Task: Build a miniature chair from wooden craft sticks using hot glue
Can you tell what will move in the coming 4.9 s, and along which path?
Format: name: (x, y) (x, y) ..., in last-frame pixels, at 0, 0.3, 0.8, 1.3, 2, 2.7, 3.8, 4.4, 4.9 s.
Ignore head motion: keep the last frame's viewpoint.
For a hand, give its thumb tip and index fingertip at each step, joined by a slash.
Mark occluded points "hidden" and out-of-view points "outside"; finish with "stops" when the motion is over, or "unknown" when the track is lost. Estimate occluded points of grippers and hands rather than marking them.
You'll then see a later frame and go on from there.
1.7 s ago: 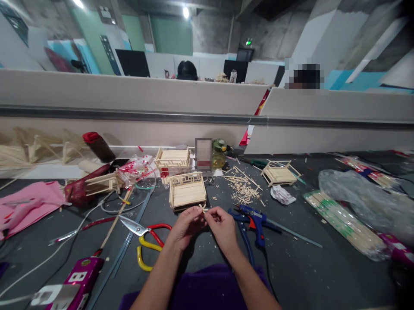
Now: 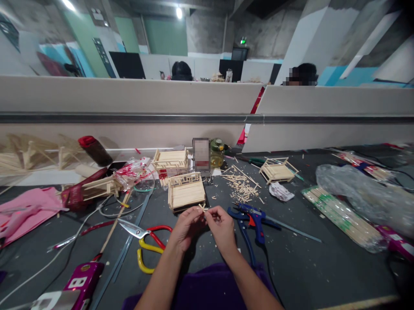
small star-shaped wooden stick piece: (203, 209) (204, 210) (204, 210) (204, 210) (204, 209) (205, 211) (203, 215) (205, 207) (218, 204)
left hand: (204, 209)/(201, 213) (204, 210)/(201, 212) (205, 211)/(202, 216) (205, 212)/(202, 215) (204, 210)/(202, 214) (205, 211)/(202, 215) (202, 208)/(201, 218) (192, 207)/(191, 208) (179, 207)/(170, 197)
right hand: (206, 213)/(206, 217) (208, 211)/(207, 214) (209, 211)/(208, 215) (208, 211)/(208, 215) (206, 213)/(207, 217) (207, 213)/(207, 218) (207, 212)/(207, 212) (210, 209)/(212, 208) (222, 207)/(223, 206)

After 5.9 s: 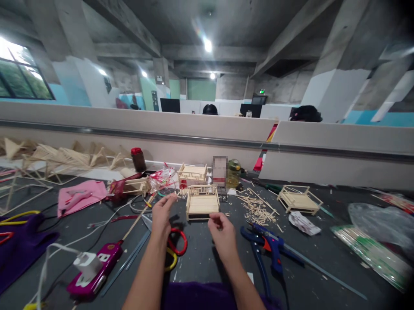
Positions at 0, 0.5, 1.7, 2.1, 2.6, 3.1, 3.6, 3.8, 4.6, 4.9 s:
small star-shaped wooden stick piece: (177, 195) (172, 196) (192, 215) (200, 224) (196, 235) (199, 233) stops
miniature wooden chair with lattice back: (203, 202) (203, 204) (199, 221) (199, 221) (202, 218) (203, 216) stops
left hand: (179, 195)/(176, 196) (172, 196)/(170, 196) (192, 217)/(192, 216) (198, 226)/(200, 225) (189, 237)/(186, 201) (192, 240)/(188, 203) (193, 240)/(189, 204) (193, 239)/(189, 204) (194, 236)/(190, 206) (196, 235)/(192, 207)
right hand: (211, 221)/(210, 217) (193, 214)/(194, 218) (217, 213)/(218, 211) (202, 226)/(201, 228) (200, 235)/(200, 234) (202, 233)/(202, 234) (203, 233)/(203, 233) (203, 233)/(203, 232) stops

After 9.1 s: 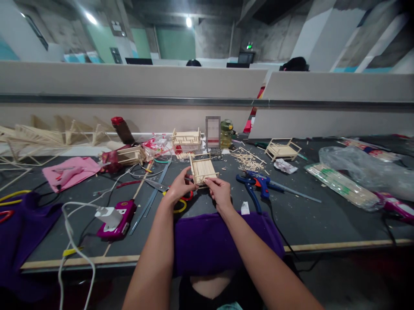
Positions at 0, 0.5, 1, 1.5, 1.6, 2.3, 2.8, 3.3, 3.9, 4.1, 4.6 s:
small star-shaped wooden stick piece: (201, 179) (201, 180) (202, 180) (206, 177) (207, 174) (212, 175) (205, 174) (218, 180) (235, 165) (234, 169) (251, 181)
left hand: (199, 187)/(194, 168) (199, 187)/(195, 169) (199, 186)/(195, 169) (180, 167)/(179, 165) (181, 165)/(183, 166) (211, 174)/(209, 177) (206, 174)/(204, 179) (218, 179)/(215, 184) (236, 163)/(234, 168) (233, 167)/(233, 172) (252, 181)/(250, 184)
right hand: (206, 179)/(205, 179) (205, 179)/(204, 179) (206, 180)/(205, 181) (210, 175)/(210, 177) (212, 172)/(212, 175) (214, 174)/(213, 177) (219, 183)/(217, 188) (248, 199)/(243, 193) (265, 182)/(262, 186) (269, 181)/(269, 188) (259, 178)/(264, 190)

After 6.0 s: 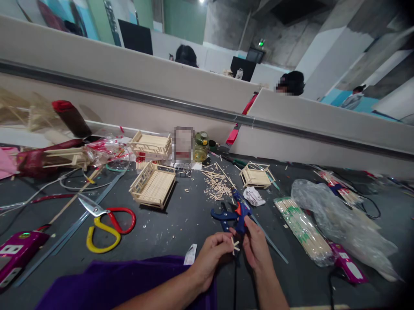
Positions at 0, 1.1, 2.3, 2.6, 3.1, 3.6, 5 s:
small star-shaped wooden stick piece: (234, 245) (192, 214) (190, 211) (191, 213) (187, 202) stops
blue hot glue gun with red trigger: (242, 213) (221, 218) (234, 217) (228, 212) stops
dark blue cutting pliers: (225, 221) (231, 210) (230, 204) stops
left hand: (237, 246)/(233, 251) (193, 214)/(192, 216) (190, 212)/(191, 212) (193, 213)/(193, 214) (184, 203)/(189, 204) (185, 205)/(185, 209) (180, 201)/(186, 209)
right hand: (245, 216)/(239, 219) (222, 224)/(221, 232) (240, 225)/(239, 236) (212, 213)/(212, 210) (191, 200)/(192, 200) (191, 200)/(189, 204) (190, 203)/(190, 205)

